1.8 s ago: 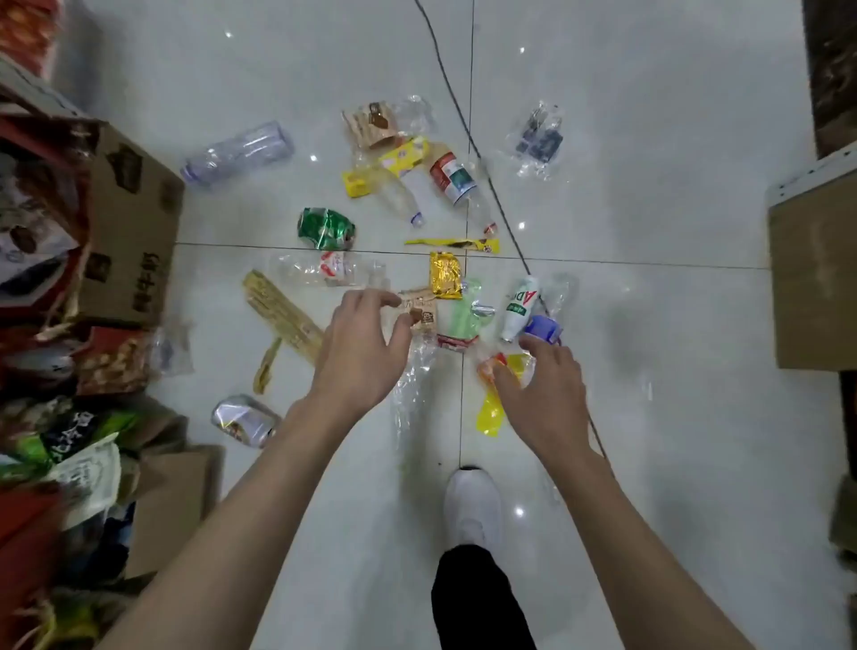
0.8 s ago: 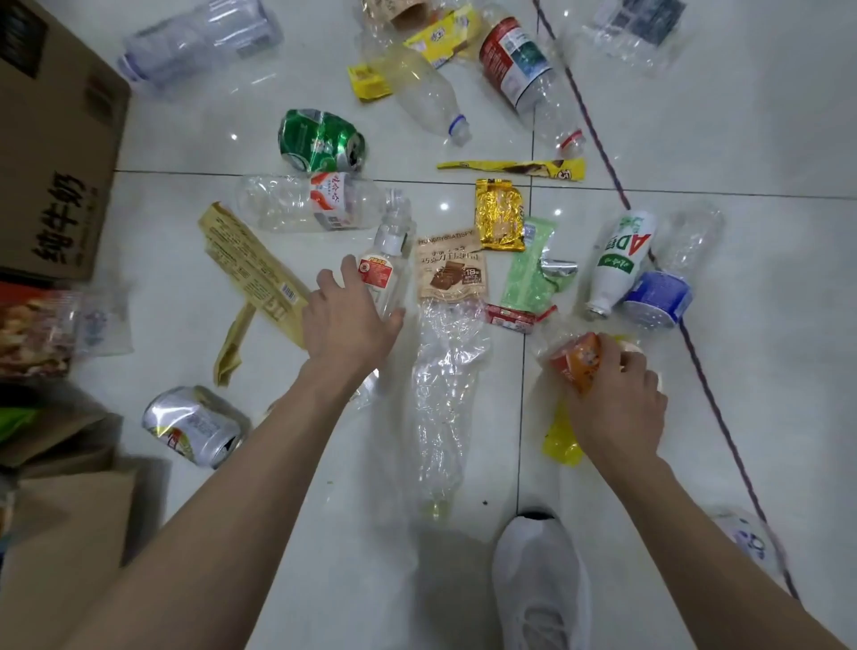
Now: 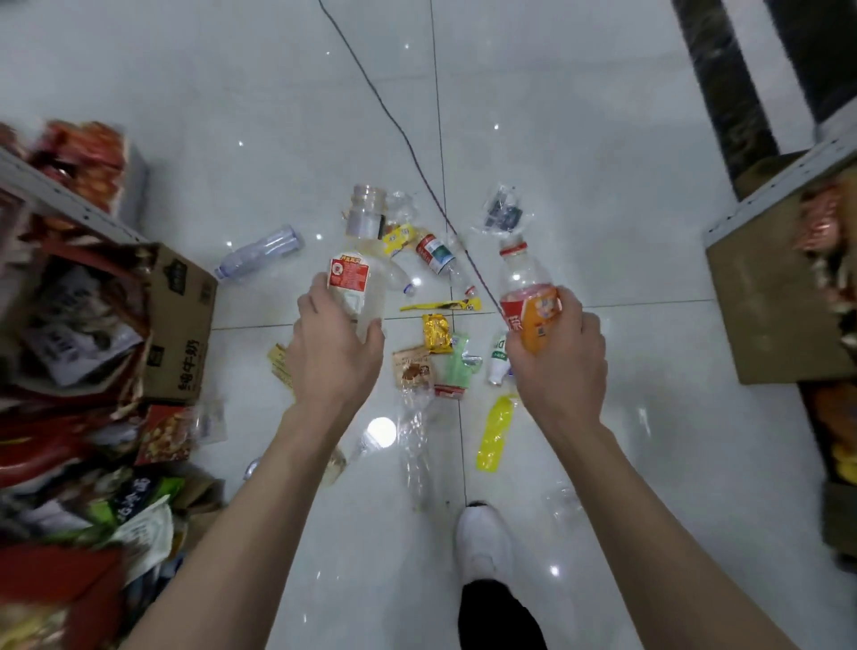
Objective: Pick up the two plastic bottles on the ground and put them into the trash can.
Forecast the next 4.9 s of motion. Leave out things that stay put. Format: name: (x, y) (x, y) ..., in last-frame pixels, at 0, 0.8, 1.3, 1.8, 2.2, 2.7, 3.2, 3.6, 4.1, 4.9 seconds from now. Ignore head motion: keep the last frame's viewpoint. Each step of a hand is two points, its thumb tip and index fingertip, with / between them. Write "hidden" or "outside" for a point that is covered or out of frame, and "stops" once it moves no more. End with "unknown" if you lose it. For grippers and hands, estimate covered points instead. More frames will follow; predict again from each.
clear long-necked bottle with red and white label: (355, 279) outside hidden hidden outside outside outside outside outside outside
plastic bottle with orange label: (530, 310) hidden hidden hidden hidden outside outside outside outside outside

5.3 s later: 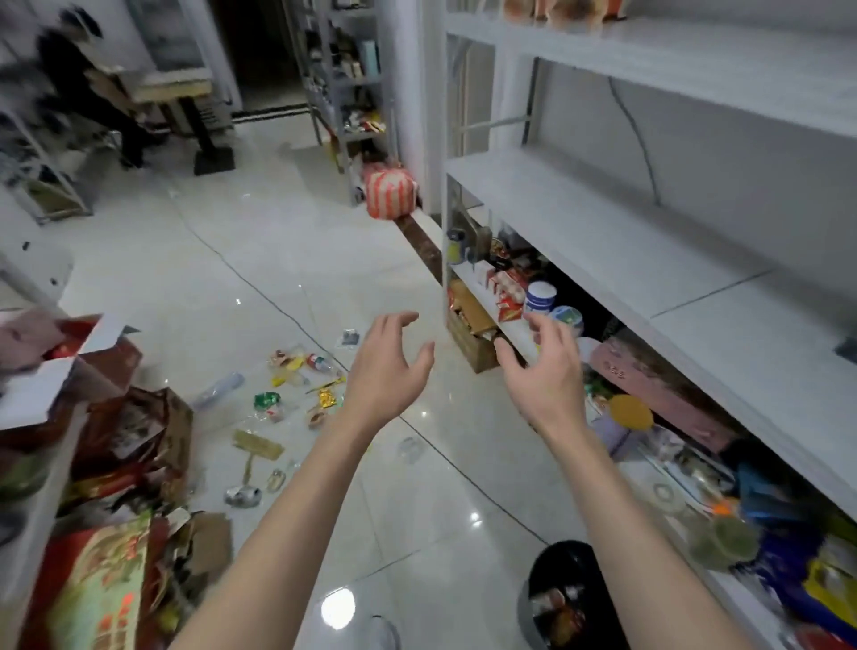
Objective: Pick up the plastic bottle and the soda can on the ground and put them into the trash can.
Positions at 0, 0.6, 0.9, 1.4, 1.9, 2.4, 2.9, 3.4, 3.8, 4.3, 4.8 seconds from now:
small white AD drink bottle: (359, 395) (359, 395) (359, 395) (359, 395) (359, 395) (359, 395) (359, 395) (359, 390) (349, 349) (316, 242) (274, 168)
clear plastic bottle with blue label: (372, 398) (372, 398) (372, 398) (372, 398) (372, 398) (372, 398) (372, 398) (372, 398) (372, 355) (348, 247) (316, 178)
left hand: (429, 341)/(414, 315) (124, 307)/(109, 293) (116, 285)/(103, 272) (245, 227)/(239, 221) (316, 279)/(313, 275) (345, 350)/(342, 348) (356, 385)/(355, 378) (359, 393)/(353, 382) (351, 357)/(343, 343) (320, 253)/(308, 234) (283, 185)/(263, 163)
right hand: (500, 340)/(523, 314) (222, 287)/(248, 262) (203, 275)/(226, 253) (286, 235)/(303, 223) (342, 286)/(353, 278) (359, 353)/(368, 345) (368, 386)/(375, 378) (366, 392)/(380, 384) (366, 350)/(382, 342) (340, 244)/(360, 233) (307, 175)/(332, 158)

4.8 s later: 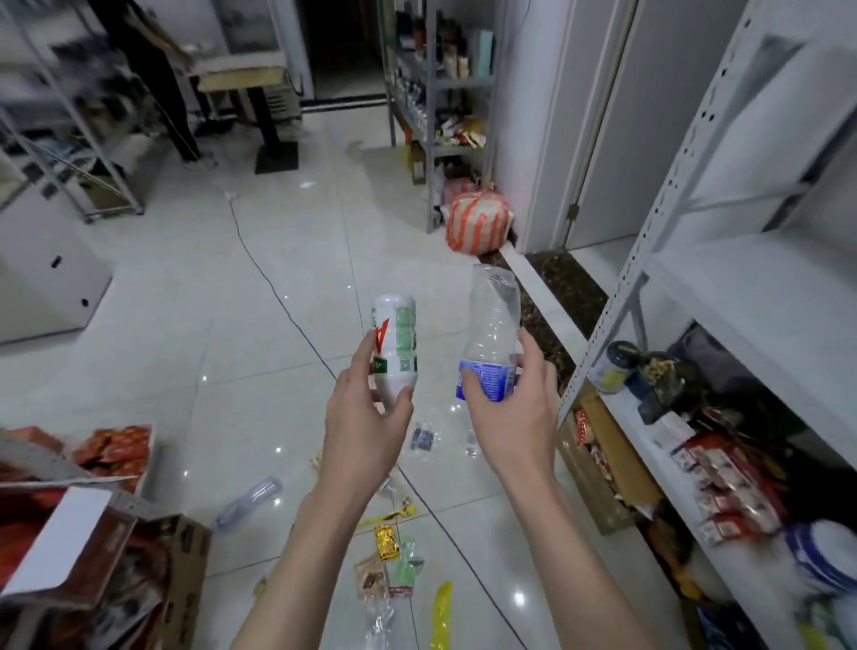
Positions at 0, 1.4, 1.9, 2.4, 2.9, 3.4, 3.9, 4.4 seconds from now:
small white AD drink bottle: (395, 346) hidden outside outside outside outside outside outside
clear plastic bottle with blue label: (487, 375) hidden hidden outside outside outside outside outside

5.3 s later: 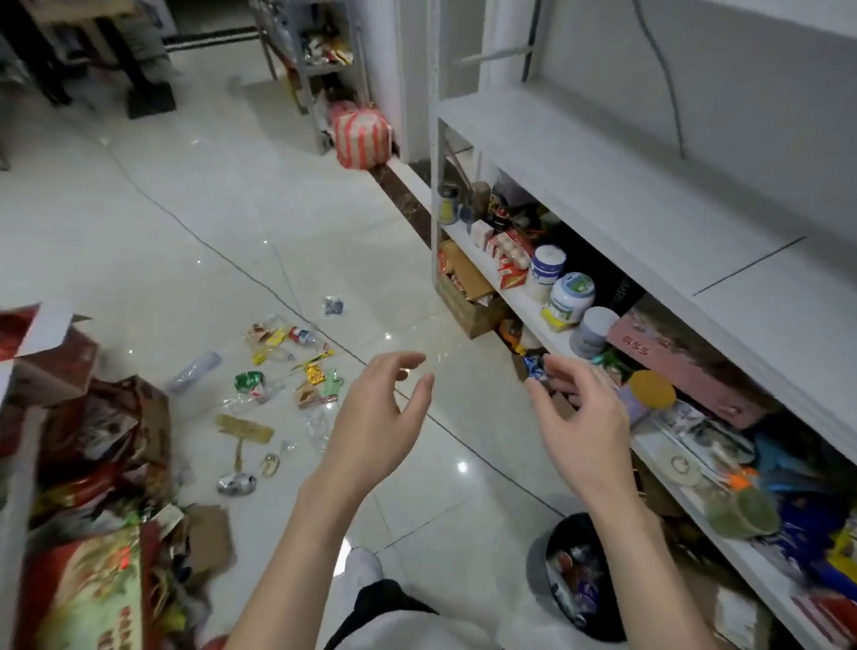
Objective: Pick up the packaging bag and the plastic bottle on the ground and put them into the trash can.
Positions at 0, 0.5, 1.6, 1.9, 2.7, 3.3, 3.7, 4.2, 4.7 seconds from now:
long tan packaging bag: (245, 429) (245, 429) (245, 429) (245, 429) (238, 427) (239, 427) (202, 365) (122, 277) (99, 245)
clear plastic bottle with white and orange-red label: (257, 395) (257, 395) (257, 395) (257, 395) (257, 395) (258, 392) (228, 328) (168, 237) (158, 219)
left hand: (428, 374)/(426, 355) (125, 377)/(128, 366) (89, 325)/(84, 328) (149, 356)/(145, 358) (235, 408)/(221, 410) (240, 414)/(221, 412) (204, 355)/(180, 346) (120, 262)/(84, 246) (90, 245)/(50, 215)
right hand: (532, 383)/(542, 360) (268, 329)/(278, 310) (169, 291)/(174, 277) (208, 331)/(211, 318) (246, 392)/(245, 381) (253, 396)/(256, 382) (216, 332)/(228, 317) (146, 238)/(170, 221) (127, 219)/(171, 201)

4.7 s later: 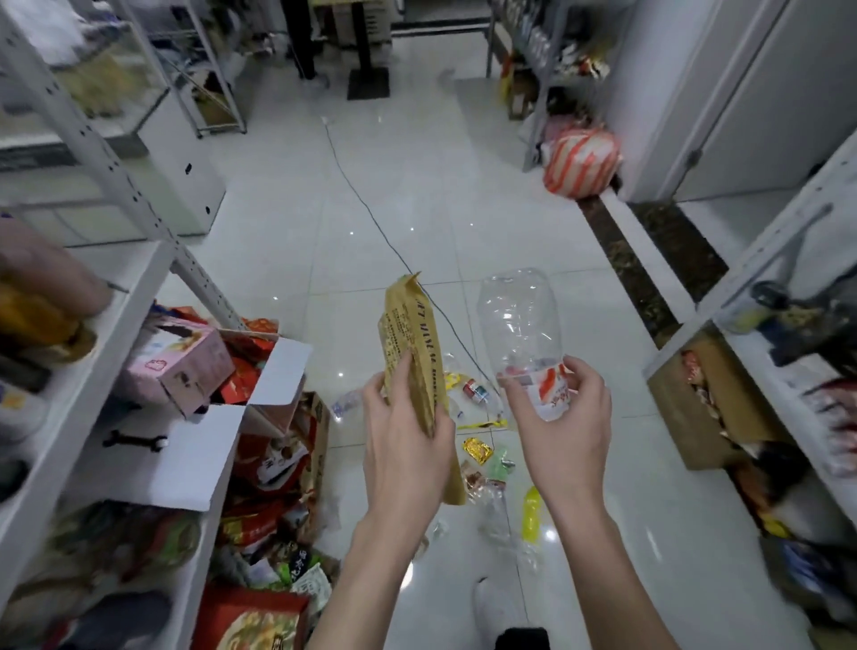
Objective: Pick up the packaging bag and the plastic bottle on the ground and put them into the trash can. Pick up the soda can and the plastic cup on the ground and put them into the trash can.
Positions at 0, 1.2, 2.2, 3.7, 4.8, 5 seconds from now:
long tan packaging bag: (419, 365) outside outside outside outside hidden
clear plastic bottle with white and orange-red label: (536, 375) hidden outside hidden hidden hidden

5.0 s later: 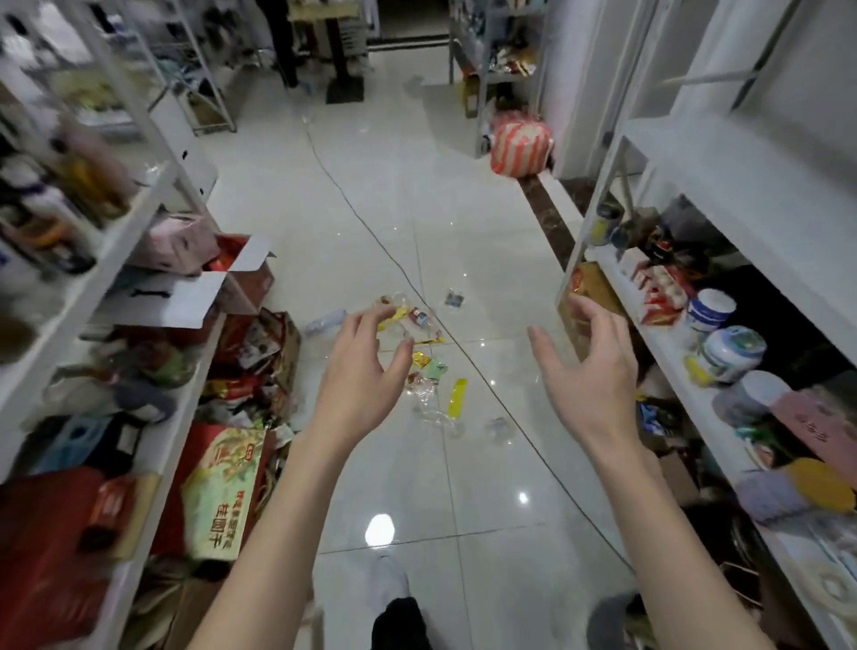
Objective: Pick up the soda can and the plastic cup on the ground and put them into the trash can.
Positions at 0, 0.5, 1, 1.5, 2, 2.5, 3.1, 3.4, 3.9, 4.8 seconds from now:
silver soda can: (335, 425) (335, 425) (335, 425) (335, 425) (335, 425) (336, 424) (330, 413) (319, 382) (286, 238) (247, 96)
crumpled plastic cup with beige label: hidden (363, 420) (363, 420) (363, 420) (363, 420) (363, 420) (352, 360) (345, 320) (330, 231) (334, 96)
left hand: (409, 338)/(397, 309) (263, 305)/(254, 289) (257, 302)/(249, 292) (302, 333)/(296, 328) (333, 398)/(330, 391) (348, 433)/(341, 419) (342, 421)/(333, 408) (331, 390)/(322, 375) (303, 246)/(290, 227) (274, 113)/(255, 74)
right hand: (539, 326)/(570, 294) (347, 284)/(371, 259) (317, 294)/(334, 274) (346, 338)/(355, 325) (362, 390)/(369, 377) (360, 419)/(362, 404) (364, 422)/(361, 413) (354, 379)/(351, 369) (328, 233)/(329, 220) (325, 94)/(335, 74)

